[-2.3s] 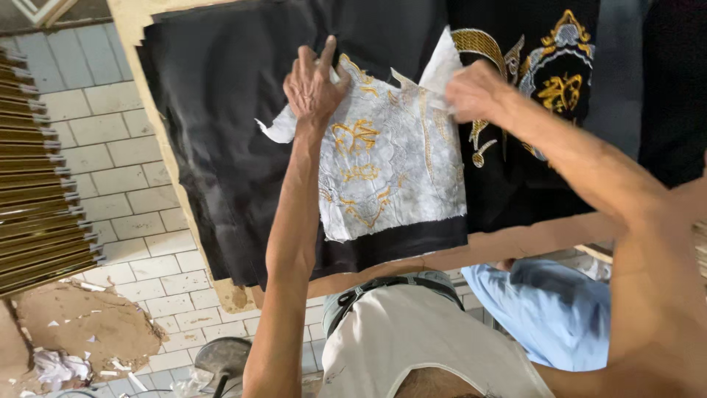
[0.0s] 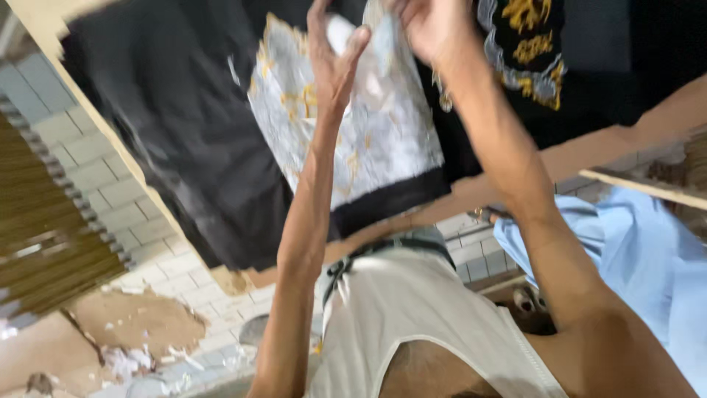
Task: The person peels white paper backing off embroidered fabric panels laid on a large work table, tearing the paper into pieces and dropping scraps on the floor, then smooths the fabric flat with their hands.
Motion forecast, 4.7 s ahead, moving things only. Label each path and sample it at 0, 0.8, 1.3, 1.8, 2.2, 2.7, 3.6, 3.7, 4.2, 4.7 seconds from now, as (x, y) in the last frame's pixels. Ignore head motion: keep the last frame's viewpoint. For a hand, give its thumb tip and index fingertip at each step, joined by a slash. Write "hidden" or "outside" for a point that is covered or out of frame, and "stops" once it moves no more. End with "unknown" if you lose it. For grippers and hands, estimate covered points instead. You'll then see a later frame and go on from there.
crumpled white paper scraps: (342, 33) (289, 208) (307, 157) (294, 179) (287, 192) (291, 184) (296, 188) (296, 189) (298, 191) (288, 164)
wad of torn white backing paper: hidden hidden hidden hidden hidden hidden hidden hidden (320, 147) (313, 161)
left hand: (376, 24)/outside (262, 163)/(262, 153) (304, 136)/(291, 122) unknown

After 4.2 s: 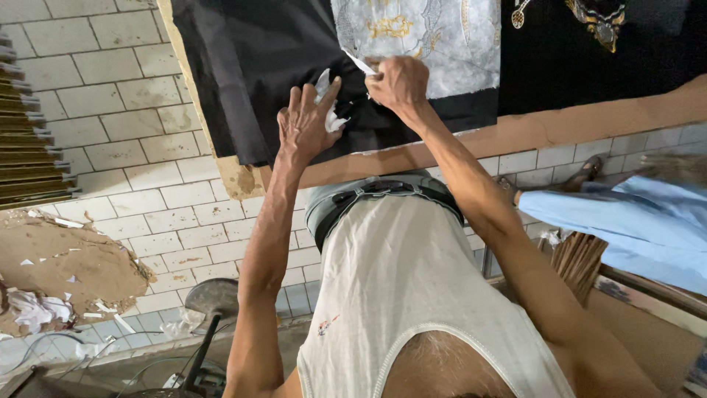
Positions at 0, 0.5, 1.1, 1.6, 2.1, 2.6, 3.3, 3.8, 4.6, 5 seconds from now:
crumpled white paper scraps: (328, 102) (333, 59) (327, 76) (329, 80) (315, 69) (306, 59) (282, 91) (290, 98) (279, 90) (284, 91)
wad of torn white backing paper: (360, 63) (358, 66) (368, 87) (379, 82) (428, 82) (433, 133) (473, 165) (483, 155) (460, 163) (453, 169)
left hand: (340, 132)/(339, 80) (340, 72)/(336, 26) (354, 109)/(331, 52) (355, 109)/(331, 52) (330, 86)/(321, 55) (320, 66)/(318, 56) (299, 84)/(280, 62) (304, 88)/(290, 59) (303, 91)/(279, 60) (307, 93)/(283, 62)
right hand: (376, 73)/(382, 74) (347, 54)/(357, 48) (358, 92)/(379, 72) (373, 83)/(379, 78) (443, 69)/(445, 61) (445, 137)/(442, 129) (475, 153)/(471, 154) (483, 143)/(473, 145) (456, 165)/(449, 163) (450, 170)/(444, 166)

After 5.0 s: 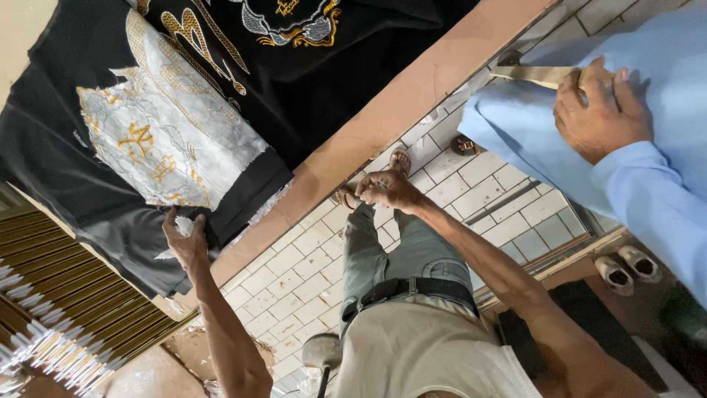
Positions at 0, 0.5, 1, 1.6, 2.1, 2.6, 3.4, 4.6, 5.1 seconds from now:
crumpled white paper scraps: (183, 227) (184, 227) (186, 229) (188, 228) (194, 221) (213, 212) (229, 214) (222, 228) (222, 220)
wad of torn white backing paper: (370, 192) (375, 186) (372, 184) (371, 182) (344, 181) (241, 185) (284, 123) (283, 164) (259, 178)
left hand: (202, 215)/(173, 207) (204, 215)/(174, 209) (206, 216)/(174, 210) (213, 210)/(177, 208) (218, 202)/(177, 200) (231, 196)/(192, 190) (252, 200)/(214, 189) (253, 189)/(213, 188) (247, 198)/(212, 190)
right hand: (365, 197)/(360, 195) (366, 189)/(361, 186) (364, 186)/(359, 185) (357, 184)/(353, 182) (326, 181)/(322, 179) (238, 197)/(231, 175) (269, 128)/(282, 129) (275, 171)/(274, 167) (259, 180)/(252, 181)

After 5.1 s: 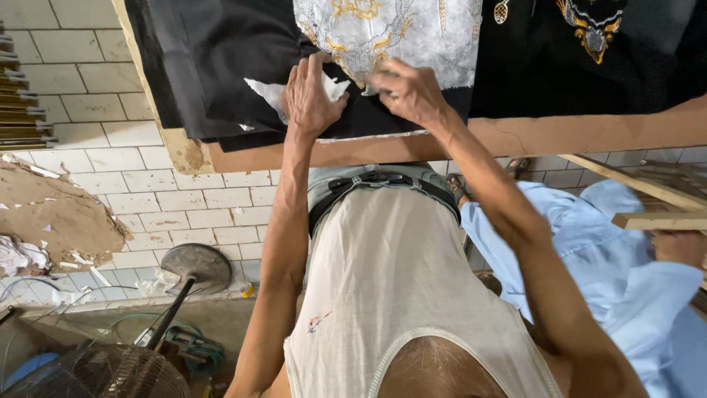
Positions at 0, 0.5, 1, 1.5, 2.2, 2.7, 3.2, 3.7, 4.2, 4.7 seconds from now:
crumpled white paper scraps: (304, 93) (303, 92) (305, 92) (301, 92) (305, 91) (348, 65) (379, 72) (381, 69) (409, 56) (429, 72)
wad of torn white backing paper: (379, 84) (364, 72) (401, 65) (392, 51) (444, 31) (464, 26) (447, 57) (490, 68) (481, 146) (456, 113)
left hand: (346, 91)/(328, 56) (345, 92)/(330, 55) (344, 94)/(327, 57) (347, 94)/(327, 57) (346, 94)/(330, 58) (401, 51)/(406, 4) (429, 64)/(447, 15) (439, 58)/(450, 0) (442, 49)/outside (450, 70)/(456, 22)
right hand: (376, 85)/(370, 80) (370, 96)/(368, 93) (400, 70)/(412, 47) (398, 55)/(405, 51) (445, 0)/outside (462, 14)/(473, 7) (446, 61)/(464, 45) (482, 58)/(484, 44) (471, 138)/(470, 121) (454, 118)/(451, 105)

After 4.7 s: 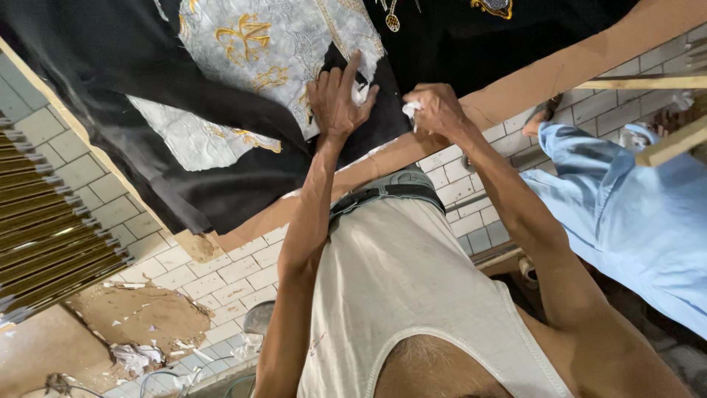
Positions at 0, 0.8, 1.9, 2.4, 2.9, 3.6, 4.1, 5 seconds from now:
crumpled white paper scraps: (358, 95) (346, 90) (353, 95) (356, 95) (322, 93) (297, 119) (299, 120) (348, 111)
wad of torn white backing paper: (412, 111) (366, 57) (357, 28) (352, 13) outside outside outside (326, 20)
left hand: (377, 83)/(357, 46) (366, 88)/(332, 48) (370, 88)/(341, 57) (372, 89)/(344, 58) (328, 78)/(311, 69) (307, 117)/(280, 98) (307, 118)/(281, 103) (361, 119)/(350, 83)
right hand: (412, 115)/(405, 105) (368, 67)/(366, 52) unknown

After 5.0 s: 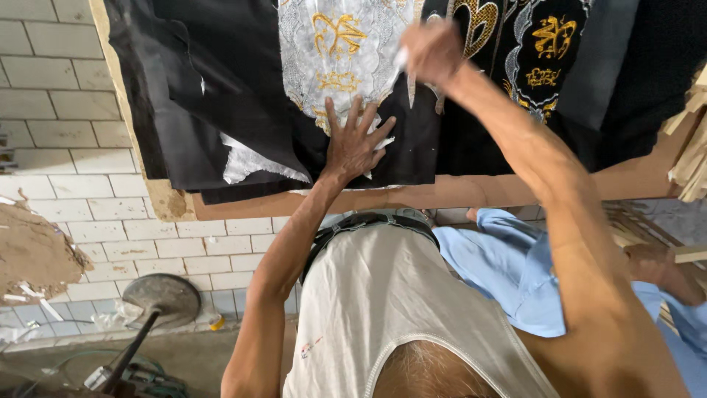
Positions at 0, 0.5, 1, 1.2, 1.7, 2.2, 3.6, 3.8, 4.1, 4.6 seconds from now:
crumpled white paper scraps: (378, 139) (381, 138) (383, 138) (383, 139) (382, 139) (384, 138) (385, 139) (379, 136) (385, 96) (379, 103)
wad of torn white backing paper: (402, 57) (411, 46) outside (426, 67) (401, 80) (406, 82) hidden outside outside outside
left hand: (384, 152)/(393, 118) (386, 157)/(394, 122) (390, 156)/(396, 120) (388, 155)/(395, 120) (388, 153)/(394, 119) (389, 154)/(395, 119) (387, 152)/(394, 119) (380, 134)/(385, 121) (381, 105)/(385, 91) (380, 99)/(383, 86)
right hand: (407, 36)/(411, 51) (386, 33)/(405, 30) outside (416, 58)/(420, 53) (393, 50)/(408, 60) (390, 64)/(399, 74) unknown

